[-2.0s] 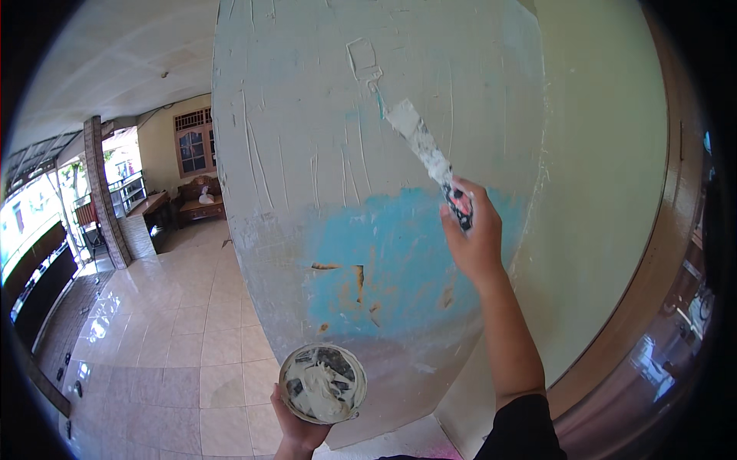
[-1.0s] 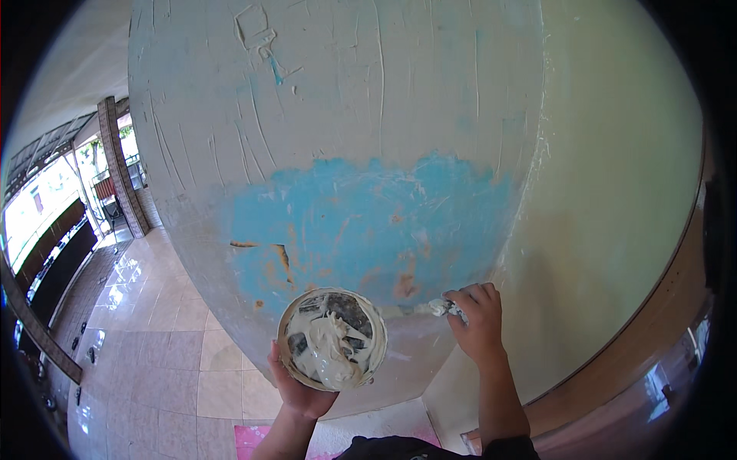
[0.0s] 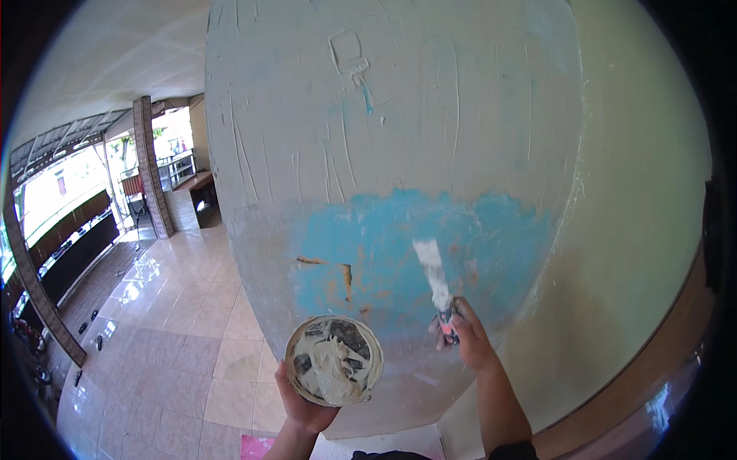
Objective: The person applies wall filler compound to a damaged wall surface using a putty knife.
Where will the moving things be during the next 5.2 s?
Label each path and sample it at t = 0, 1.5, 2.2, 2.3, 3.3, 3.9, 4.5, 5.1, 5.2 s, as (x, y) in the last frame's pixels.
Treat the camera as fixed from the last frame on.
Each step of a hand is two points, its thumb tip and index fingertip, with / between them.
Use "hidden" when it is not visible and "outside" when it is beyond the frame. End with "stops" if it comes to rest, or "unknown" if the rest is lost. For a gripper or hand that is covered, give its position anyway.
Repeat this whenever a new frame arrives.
putty knife with black and pink handle: (439, 290) (469, 151) (445, 183) (447, 233) (430, 224) (439, 265) (421, 293) (425, 299) (425, 298)
right hand: (453, 313)/(437, 312) (458, 192)/(483, 167) (430, 226)/(451, 208) (432, 262)/(451, 245) (416, 256)/(434, 238) (433, 296)/(451, 280) (424, 328)/(438, 306) (437, 326)/(432, 305) (437, 327)/(432, 306)

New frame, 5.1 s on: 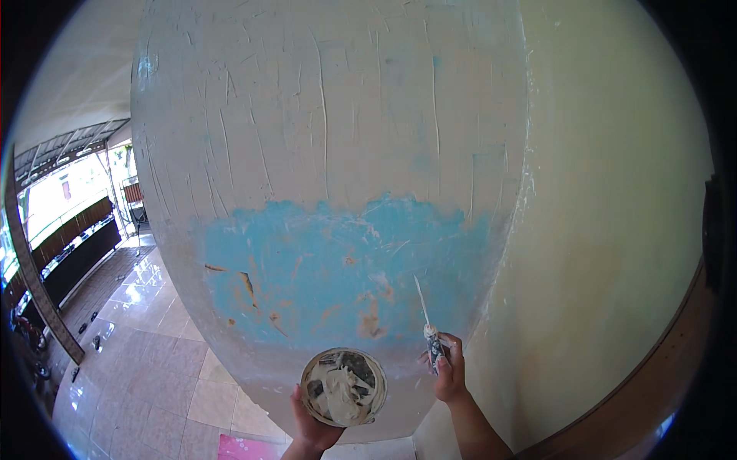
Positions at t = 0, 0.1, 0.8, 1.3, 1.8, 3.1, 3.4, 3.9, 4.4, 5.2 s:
putty knife with black and pink handle: (430, 328) (430, 327) (431, 107) (444, 267) (531, 132) (495, 251) (530, 207) (511, 284) (487, 301) (470, 329)
right hand: (440, 354)/(436, 333) (441, 355)/(436, 334) (433, 158)/(448, 130) (436, 300)/(452, 280) (524, 166)/(539, 150) (492, 278)/(506, 255) (522, 243)/(537, 223) (496, 312)/(513, 298) (471, 328)/(487, 315) (461, 354)/(473, 341)

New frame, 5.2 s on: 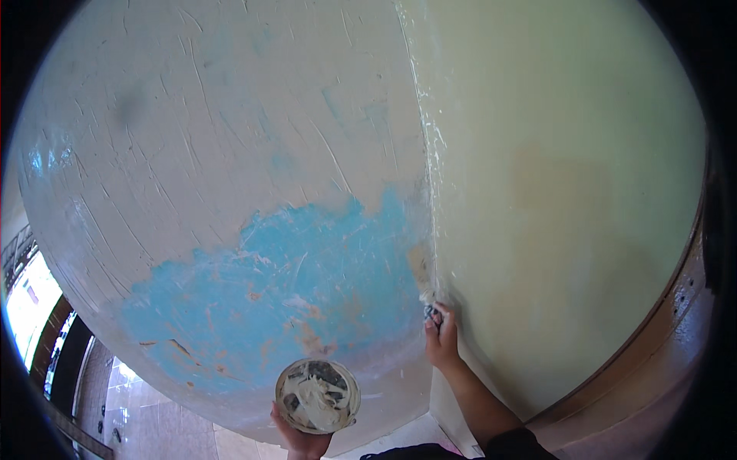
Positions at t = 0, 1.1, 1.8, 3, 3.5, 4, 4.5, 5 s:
putty knife with black and pink handle: (425, 292) (399, 352) (389, 401) (345, 414) (339, 402) (353, 391) (364, 382) (375, 389)
round tub of wall filler: (317, 396) (314, 394) (315, 397) (306, 402) (315, 409) (317, 407) (325, 404) (332, 402)
left hand: (273, 403)/(303, 380) (255, 400)/(304, 375) (261, 400)/(303, 378) (262, 419)/(297, 390) (266, 417)/(309, 392) (267, 417)/(309, 390) (272, 413)/(317, 386) (280, 412)/(323, 385)
right hand: (425, 321)/(433, 303) (424, 372)/(422, 351) (437, 399)/(411, 380) (382, 429)/(364, 406) (378, 412)/(356, 400) (389, 407)/(373, 389) (401, 388)/(384, 378) (401, 395)/(396, 386)

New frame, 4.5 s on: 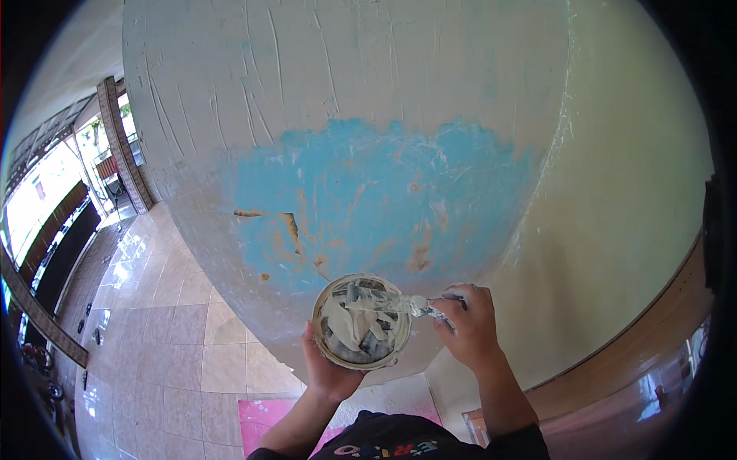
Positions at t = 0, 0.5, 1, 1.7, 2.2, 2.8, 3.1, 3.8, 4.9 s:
putty knife with black and pink handle: (409, 305) (411, 317) (415, 310) (432, 232) (473, 19) outside outside outside outside
round tub of wall filler: (362, 321) (369, 321) (371, 319) (338, 312) (313, 303) (318, 296) (320, 302) stops
left hand: (306, 321)/(355, 302) (315, 320)/(362, 302) (317, 322)/(364, 302) (286, 319)/(332, 292) (261, 315)/(305, 282) (272, 312)/(299, 284) (280, 314)/(302, 285) (274, 313)/(305, 284) (272, 310)/(305, 287)
right hand: (438, 320)/(433, 303) (436, 328)/(430, 319) (442, 312)/(430, 324) (440, 266)/(445, 241) (500, 69)/(509, 36) outside outside outside outside

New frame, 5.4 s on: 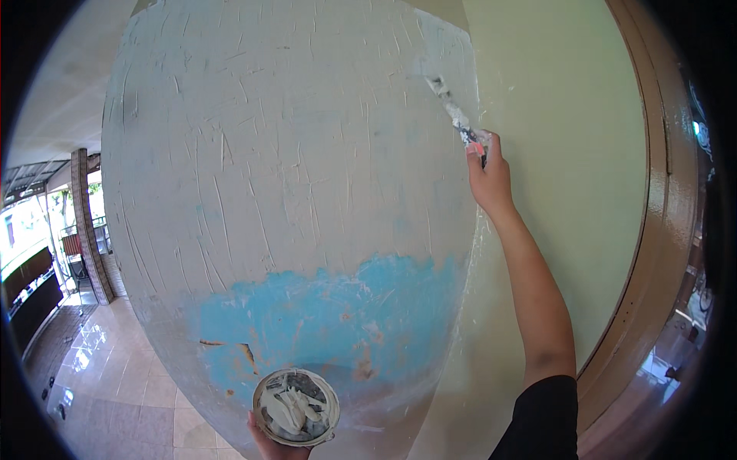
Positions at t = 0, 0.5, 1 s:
putty knife with black and pink handle: (456, 116) (457, 76) (439, 98)
right hand: (466, 146)/(478, 133) (462, 104)/(472, 91) (440, 133)/(449, 113)

